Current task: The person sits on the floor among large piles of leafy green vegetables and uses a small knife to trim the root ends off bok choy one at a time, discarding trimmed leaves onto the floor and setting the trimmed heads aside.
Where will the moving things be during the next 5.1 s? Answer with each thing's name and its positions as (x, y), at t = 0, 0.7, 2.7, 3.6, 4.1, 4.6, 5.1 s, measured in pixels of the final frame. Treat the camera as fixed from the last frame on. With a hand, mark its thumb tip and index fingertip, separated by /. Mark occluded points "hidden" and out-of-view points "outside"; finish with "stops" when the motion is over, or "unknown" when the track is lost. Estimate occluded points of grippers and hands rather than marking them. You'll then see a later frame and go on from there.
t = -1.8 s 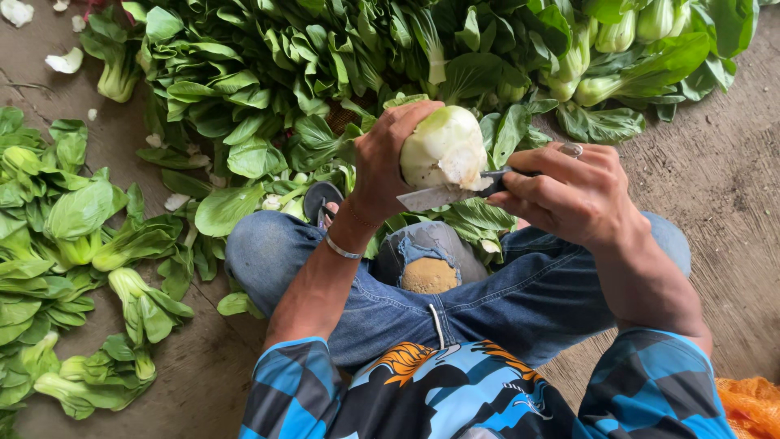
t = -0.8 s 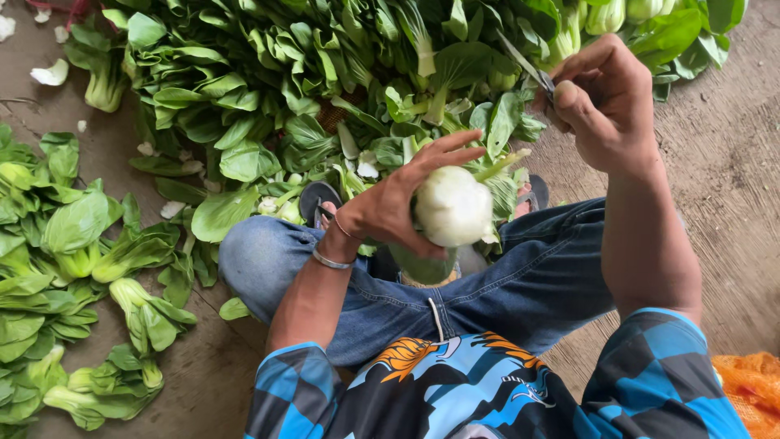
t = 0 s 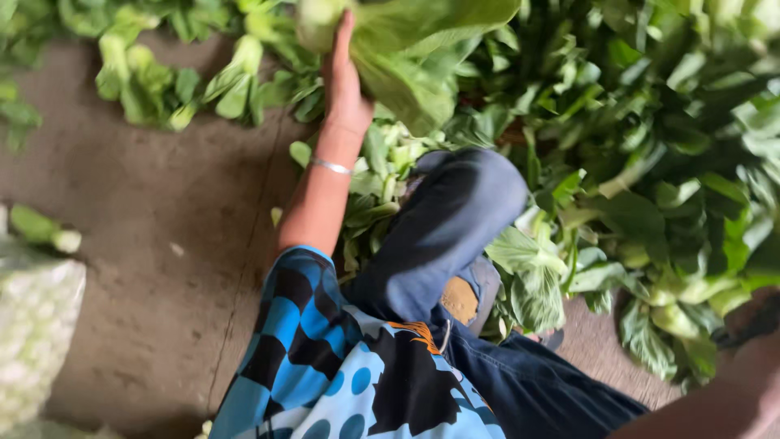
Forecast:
small knife with black handle: (746, 329) (694, 268) hidden (636, 201) (775, 347) outside (715, 297)
slender bok choy: hidden hidden hidden hidden (765, 276) (744, 261) (700, 205)
left hand: (346, 27)/(367, 19) outside (664, 23)/(655, 20) (700, 49)/(676, 46) (677, 245)/(708, 178) (663, 262)/(659, 259) (653, 247)/(644, 255)
right hand: outside/(759, 313) (724, 240)/(719, 256) unknown

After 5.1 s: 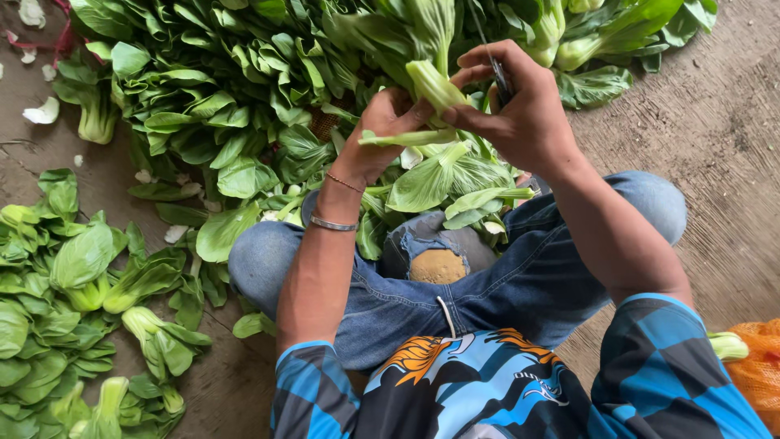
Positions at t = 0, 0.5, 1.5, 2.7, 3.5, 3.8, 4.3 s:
small knife with black handle: (500, 78) (469, 148) (530, 62) (604, 19) (489, 103) (533, 109) (487, 164)
slender bok choy: (408, 43) (390, 40) (450, 156) (434, 126) (450, 126) (440, 169) (446, 153)
left hand: (431, 103)/(444, 104) (426, 123)/(427, 98) (429, 137)/(452, 100) (442, 121)/(449, 82) (446, 126)/(457, 96) (440, 171)/(464, 135) (457, 172)/(466, 135)
right hand: (446, 113)/(464, 65) (443, 160)/(449, 112) (493, 129)/(479, 65) (552, 34)/(554, 15) (486, 123)/(512, 99) (540, 125)/(560, 107) (489, 183)/(513, 154)

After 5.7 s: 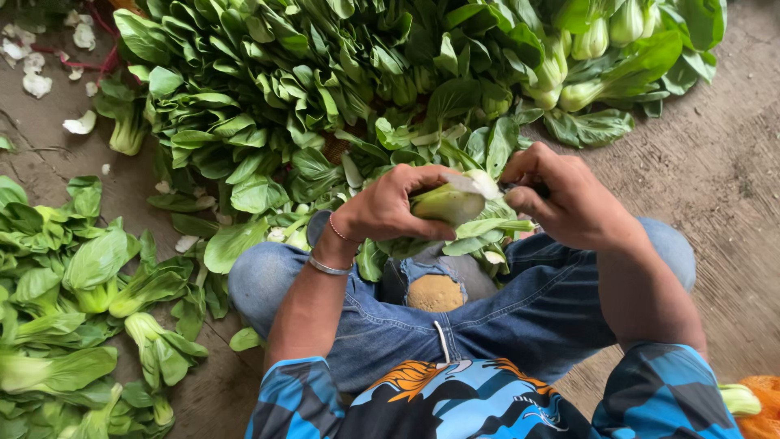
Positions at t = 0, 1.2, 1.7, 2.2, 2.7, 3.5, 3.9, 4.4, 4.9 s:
small knife with black handle: (494, 187) (501, 139) (515, 175) (493, 170) (479, 155) (401, 73) (404, 68) (423, 113) (455, 192)
slender bok choy: (446, 202) (408, 165) (171, 147) (156, 348) hidden hidden hidden hidden hidden
large bok choy: hidden hidden hidden hidden hidden hidden (417, 64) (408, 68) (397, 130)
left hand: (451, 239)/(471, 187) (429, 166)/(415, 133) (152, 141)/(153, 126) (89, 413)/(104, 378) (248, 312)/(229, 294) (202, 174)/(180, 165) (238, 169)/(229, 152) (361, 180)/(326, 134) (416, 175)/(356, 121)
right hand: (505, 199)/(509, 179) (497, 161)/(504, 106) (509, 192)/(505, 182) (493, 179)/(492, 176) (469, 166)/(477, 149) (387, 82)/(417, 49) (393, 87)/(421, 38) (397, 90)/(421, 38) (424, 102)/(424, 133)

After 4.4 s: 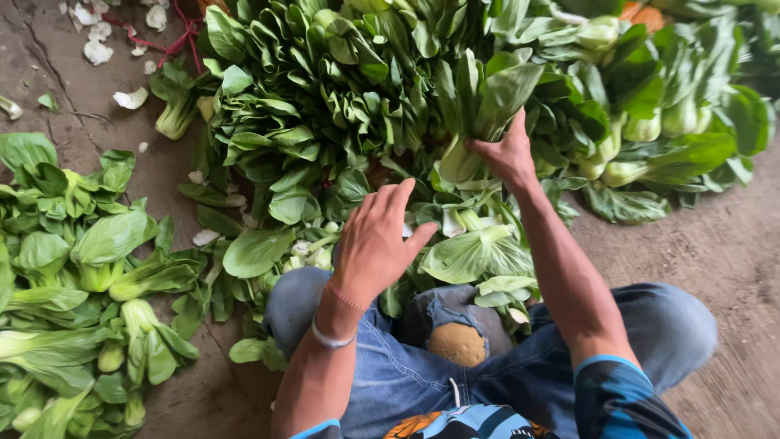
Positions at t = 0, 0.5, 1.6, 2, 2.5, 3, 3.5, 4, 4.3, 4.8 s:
small knife with black handle: (488, 168) (526, 261) (534, 176) (506, 176) (555, 186) (532, 240) (517, 272) (550, 227) (551, 199) (522, 233)
large bok choy: (484, 122) (490, 192) (477, 191) (472, 193) (479, 221) (473, 219) (485, 247) (489, 274) (474, 244) (445, 226)
left hand: (432, 228)/(408, 176) (503, 242)/(472, 183) (505, 223)/(463, 158) (496, 222)/(465, 173) (492, 253)/(480, 192) (499, 252)/(474, 185) (498, 279)/(492, 224) (500, 295)/(497, 244) (495, 274)/(476, 217) (477, 220)/(475, 194)
right hand: (468, 140)/(503, 98) (516, 168)/(508, 196) (495, 199)/(508, 158) (485, 213)/(499, 171) (548, 214)/(529, 203) (534, 256)/(560, 227) (522, 286)/(545, 266) (548, 243)/(570, 231) (554, 220)/(577, 210) (520, 241)/(524, 227)

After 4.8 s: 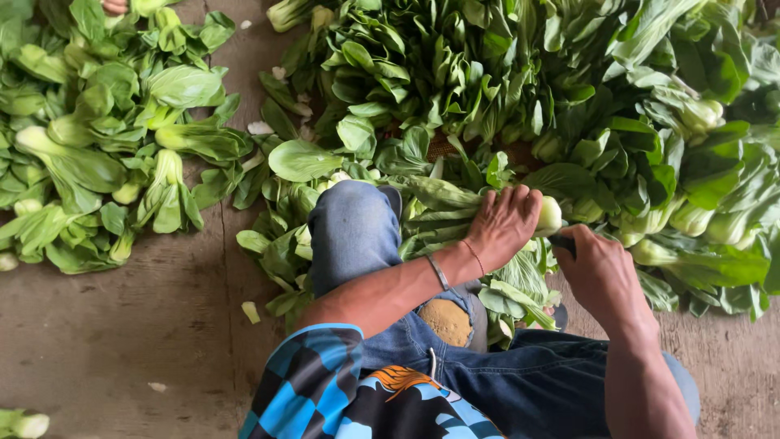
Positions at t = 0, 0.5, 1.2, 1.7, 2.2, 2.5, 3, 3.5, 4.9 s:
small knife with black handle: (561, 241) (635, 203) (669, 206) (671, 193) (683, 180) (668, 189) (617, 179) (586, 173) (530, 146)
large bok choy: (487, 212) (475, 209) (586, 226) (594, 225) (606, 215) (541, 146) hidden hidden hidden
left hand: (518, 220)/(530, 195) (514, 220)/(504, 182) (574, 272)/(585, 207) (583, 285)/(589, 216) (589, 275)/(596, 211) (507, 176)/(517, 116) (221, 249)/(234, 240) (194, 124)/(180, 118) (488, 41)/(485, 43)
right hand: (557, 246)/(564, 238) (628, 224)/(657, 211) (625, 213)/(659, 180) (646, 193)/(656, 177) (675, 186)/(652, 173) (690, 168)/(662, 173) (614, 158)/(612, 157) (575, 182)/(570, 167) (521, 133)/(538, 130)

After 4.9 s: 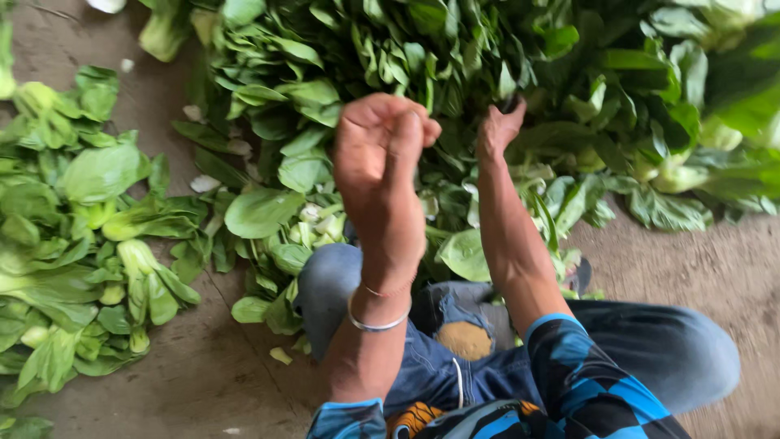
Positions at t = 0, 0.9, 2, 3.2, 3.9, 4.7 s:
small knife with black handle: (509, 101) hidden (684, 279) (613, 298) (601, 301) (625, 319)
bok choy with small round base: hidden hidden (589, 228) (569, 249) (583, 262) (579, 288)
left hand: (408, 119)/(405, 113) (503, 120)/(487, 88) (611, 257)/(594, 198) (596, 286)/(588, 230) (601, 294)/(602, 246) (600, 310)/(611, 268)
right hand: (494, 89)/(515, 77) (501, 78)/(508, 86) (656, 297)/(696, 267) (602, 322)/(630, 277) (600, 321)/(638, 294) (615, 339)/(658, 312)

